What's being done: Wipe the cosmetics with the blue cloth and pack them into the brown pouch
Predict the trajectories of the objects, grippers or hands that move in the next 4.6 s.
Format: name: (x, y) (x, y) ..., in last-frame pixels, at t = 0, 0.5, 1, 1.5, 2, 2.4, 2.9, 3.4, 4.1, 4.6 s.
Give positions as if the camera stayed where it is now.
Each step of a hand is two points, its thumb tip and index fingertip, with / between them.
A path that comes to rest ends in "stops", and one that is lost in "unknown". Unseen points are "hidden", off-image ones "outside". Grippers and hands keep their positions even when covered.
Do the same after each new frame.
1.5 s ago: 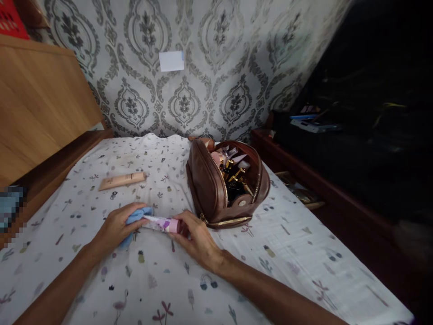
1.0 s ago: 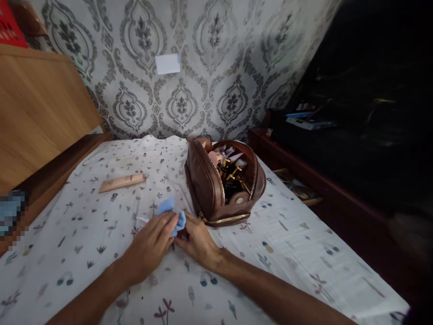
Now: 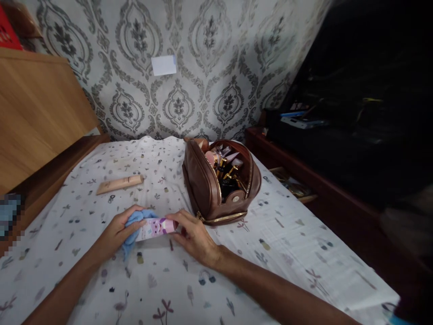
blue cloth: (135, 226) (134, 219) (165, 228) (148, 223) (152, 243) (149, 227) (142, 235) (140, 232) stops
pink and white cream tube: (156, 227) (157, 230) (160, 226) (164, 223) (171, 222) (172, 244) (162, 240) (162, 234) (163, 228) (164, 226)
left hand: (146, 218)/(148, 217) (138, 210)/(137, 206) (164, 238)/(173, 219) (146, 224)/(145, 228) (161, 231)/(152, 240) (151, 222)/(152, 208) (146, 219)/(144, 230) (144, 214)/(140, 226) (143, 220)/(147, 220) (144, 217)/(145, 222)
right hand: (172, 233)/(163, 219) (167, 239)/(167, 230) (170, 233)/(175, 231) (165, 231)/(170, 223) (171, 227)/(166, 227) (167, 233)/(165, 239) (162, 243)/(165, 243) (159, 241)/(165, 237) (173, 209)/(165, 233) (172, 216)/(165, 228)

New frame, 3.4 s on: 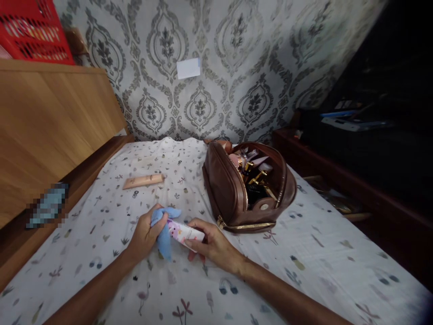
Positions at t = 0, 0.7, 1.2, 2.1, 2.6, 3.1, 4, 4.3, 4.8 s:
blue cloth: (163, 229) (163, 228) (163, 228) (164, 227) (182, 229) (176, 232) (160, 230) (161, 228) (162, 226)
pink and white cream tube: (184, 234) (185, 229) (186, 227) (185, 221) (185, 226) (185, 231) (182, 229) (182, 227) (184, 223)
left hand: (167, 213)/(163, 223) (166, 218)/(169, 218) (167, 215)/(167, 220) (168, 216)/(169, 210) (187, 241)/(186, 225) (186, 237)/(177, 230) (166, 211)/(164, 227) (166, 210)/(165, 223) (164, 213)/(163, 221)
right hand: (182, 241)/(186, 237) (194, 211)/(185, 234) (195, 218)/(186, 229) (200, 209)/(192, 229) (189, 227)/(189, 241) (189, 222)/(188, 242) (185, 245)/(181, 214) (184, 244)/(184, 212) (193, 222)/(188, 230)

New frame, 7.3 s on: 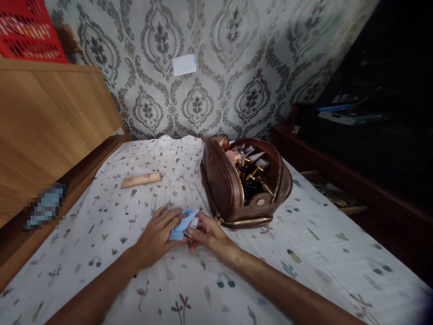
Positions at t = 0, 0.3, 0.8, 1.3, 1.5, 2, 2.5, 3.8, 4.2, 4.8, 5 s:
blue cloth: (183, 225) (182, 226) (166, 229) (163, 225) (154, 217) (163, 226) (182, 213) (231, 244) stops
pink and white cream tube: (193, 223) (192, 223) (175, 223) (176, 226) (174, 228) (178, 237) (201, 245) (287, 151) (259, 146) (250, 159) (246, 168)
left hand: (184, 237)/(186, 218) (184, 237)/(188, 216) (173, 218)/(171, 222) (167, 207)/(169, 212) (159, 201)/(160, 207) (170, 212)/(163, 221) (186, 194)/(174, 216) (234, 246)/(233, 241) (237, 250)/(235, 241) stops
right hand: (187, 229)/(183, 221) (186, 231)/(182, 222) (180, 242)/(177, 221) (180, 246)/(178, 219) (180, 243)/(179, 224) (178, 246)/(177, 232) (196, 234)/(196, 239) (289, 146)/(290, 154) (260, 142)/(266, 145) (255, 150)/(252, 150) (246, 152)/(238, 151)

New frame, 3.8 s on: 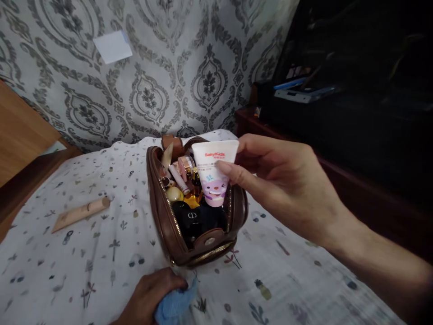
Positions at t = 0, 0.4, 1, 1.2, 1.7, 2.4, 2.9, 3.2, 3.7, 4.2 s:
pink and white cream tube: (215, 172) (185, 163) (187, 177) (188, 186) (185, 189) hidden hidden hidden hidden (188, 186)
left hand: (176, 312)/(183, 291) outside/(183, 295) (175, 319)/(184, 295) (175, 320)/(184, 296) (176, 312)/(186, 295) (175, 313)/(186, 299) (172, 307)/(185, 302) (169, 308)/(184, 301) (165, 313)/(186, 294) (162, 315)/(183, 299)
right hand: (216, 164)/(221, 174) (184, 158)/(193, 161) (190, 162)/(187, 162) (184, 165)/(177, 163) (180, 182)/(178, 179) (181, 187)/(175, 181) (173, 180)/(173, 183) (174, 181)/(174, 181) (172, 177)/(171, 179) (181, 180)/(178, 173)

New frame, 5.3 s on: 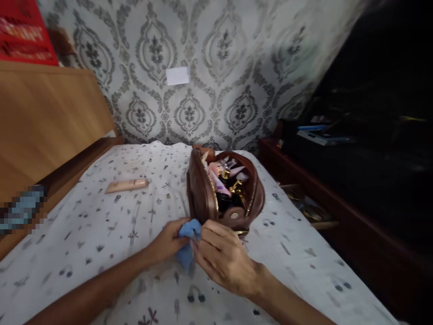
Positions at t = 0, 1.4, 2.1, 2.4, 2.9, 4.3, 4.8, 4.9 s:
blue cloth: (188, 239) (134, 195) (139, 213) (145, 224) stops
beige cosmetic tube: (127, 185) (140, 189) (155, 227) (159, 230) stops
left hand: (193, 239)/(190, 238) (136, 197)/(133, 188) (141, 212)/(144, 209) (151, 236)/(156, 217) (151, 239)/(150, 226) (151, 240)/(153, 224) stops
right hand: (195, 242)/(203, 266) (167, 240)/(162, 233) (169, 233)/(166, 217) (169, 238)/(166, 226) (170, 238)/(167, 233) (171, 239)/(168, 229) (170, 240)/(170, 226) (169, 241)/(170, 221)

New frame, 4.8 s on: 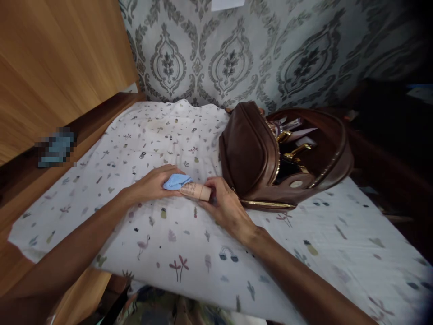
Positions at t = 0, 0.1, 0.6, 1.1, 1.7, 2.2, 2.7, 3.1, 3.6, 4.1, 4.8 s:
blue cloth: (177, 181) (177, 182) (176, 182) (175, 180) (172, 177) (172, 176) (174, 179) (174, 180) (190, 185) (171, 182) (157, 172)
beige cosmetic tube: (191, 190) (191, 190) (191, 188) (191, 186) (190, 182) (190, 182) (192, 184) (193, 185) (201, 190) (191, 187) (186, 186)
left hand: (184, 194)/(185, 181) (184, 194)/(185, 180) (184, 192)/(185, 180) (183, 191)/(185, 178) (182, 188)/(182, 174) (182, 188)/(182, 174) (183, 189)/(184, 174) (183, 190)/(185, 176) (199, 198)/(202, 172) (178, 188)/(176, 177) (162, 171)/(159, 176)
right hand: (202, 199)/(204, 186) (201, 200)/(203, 181) (203, 194)/(202, 189) (201, 194)/(200, 184) (206, 190)/(205, 176) (206, 191)/(205, 178) (204, 189)/(207, 187) (204, 186)/(206, 190) (205, 187)/(207, 193) (204, 188)/(206, 194) (201, 195)/(202, 183)

